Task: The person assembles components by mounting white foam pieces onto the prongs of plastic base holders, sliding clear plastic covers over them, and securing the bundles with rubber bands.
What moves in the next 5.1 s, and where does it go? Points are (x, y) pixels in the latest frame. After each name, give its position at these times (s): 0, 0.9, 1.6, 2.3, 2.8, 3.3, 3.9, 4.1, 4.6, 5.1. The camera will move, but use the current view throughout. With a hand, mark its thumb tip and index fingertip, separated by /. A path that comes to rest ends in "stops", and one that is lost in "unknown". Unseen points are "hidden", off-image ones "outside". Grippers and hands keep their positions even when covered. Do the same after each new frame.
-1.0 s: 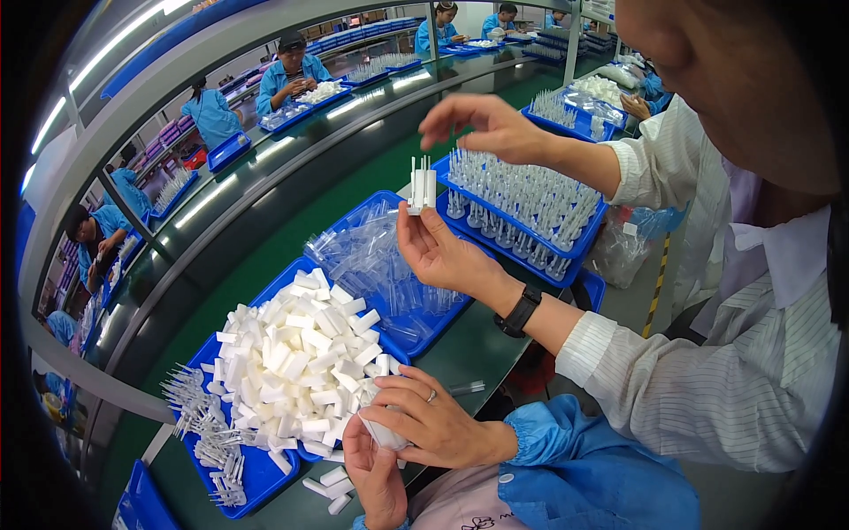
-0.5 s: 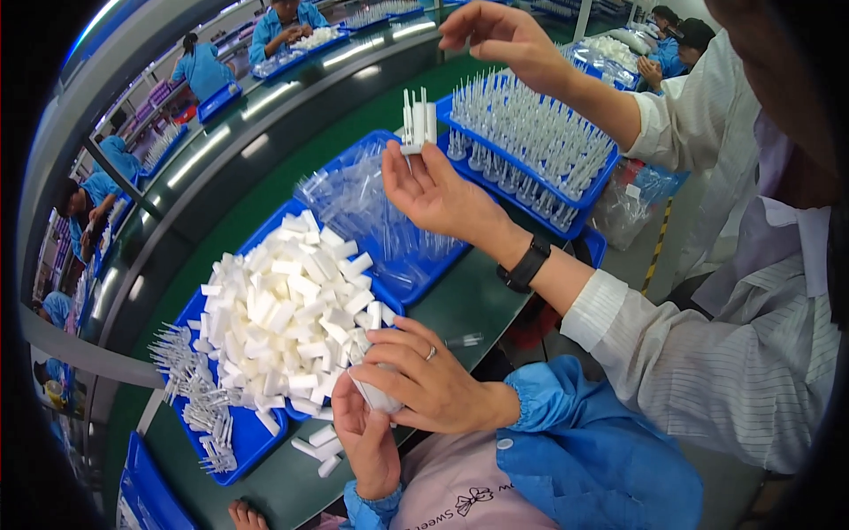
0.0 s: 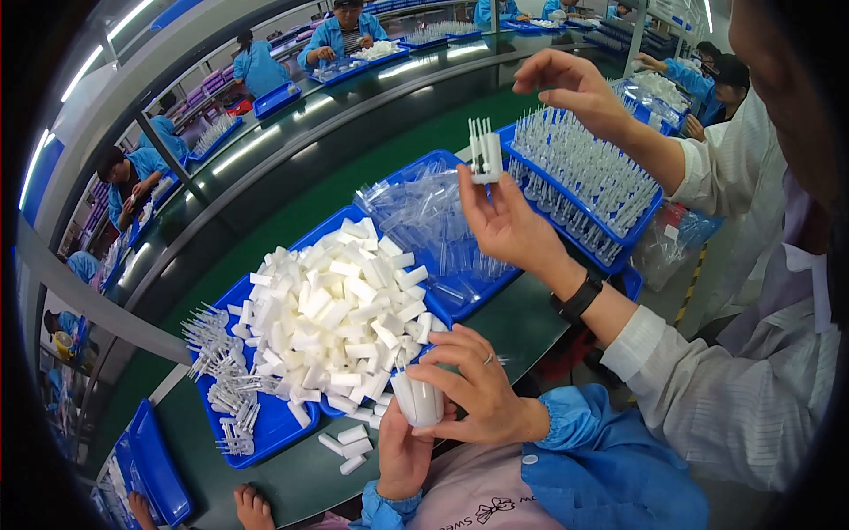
bundle of white foam pieces on pronged holders: (417, 396) (406, 396) (423, 400) (441, 403) (438, 401) (445, 403) (459, 410) (459, 411) (455, 414) (439, 404)
clear plastic cover: hidden hidden (461, 359) (455, 358) (463, 365) (469, 366) (476, 369) (476, 369) (474, 377) (475, 381)
left hand: (390, 413)/(416, 382) (420, 422)/(380, 376) unknown
right hand: (422, 428)/(414, 371) (502, 352)/(495, 337) (470, 362)/(453, 333) (460, 350)/(442, 319) (476, 363)/(464, 340) (482, 365)/(471, 341) (489, 367)/(473, 345) (488, 367)/(474, 346) (488, 374)/(474, 352) (484, 376)/(473, 356)

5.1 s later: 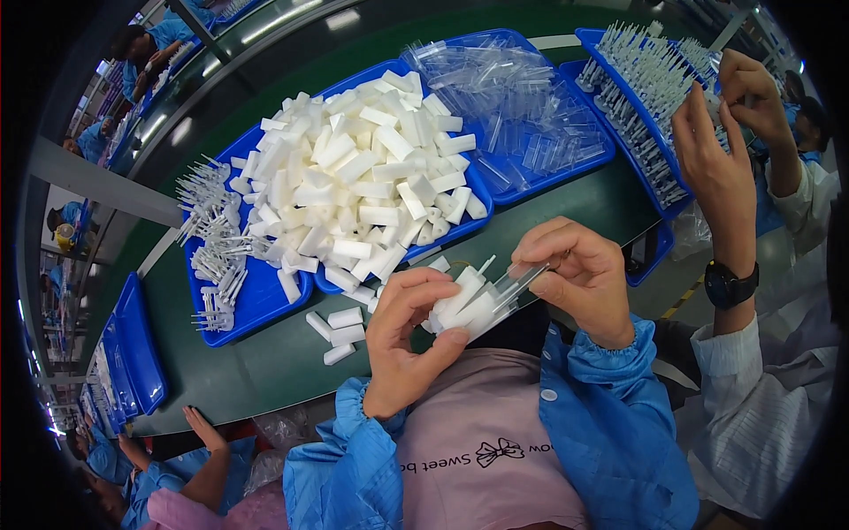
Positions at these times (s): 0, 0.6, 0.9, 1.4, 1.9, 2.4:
bundle of white foam pieces on pronged holders: (466, 306) (450, 296) stops
clear plastic cover: (516, 288) (565, 252) (529, 268) (518, 260) (512, 252) (500, 266)
left hand: (469, 335)/(453, 284) (458, 320)/(438, 271) (462, 320)/(426, 269) (464, 339)/(439, 286) stops
right hand: (532, 285)/(526, 255) (577, 255)/(572, 222) (541, 270)/(552, 226) (538, 256)/(545, 226) (529, 241)/(528, 215) (505, 274)/(516, 239)

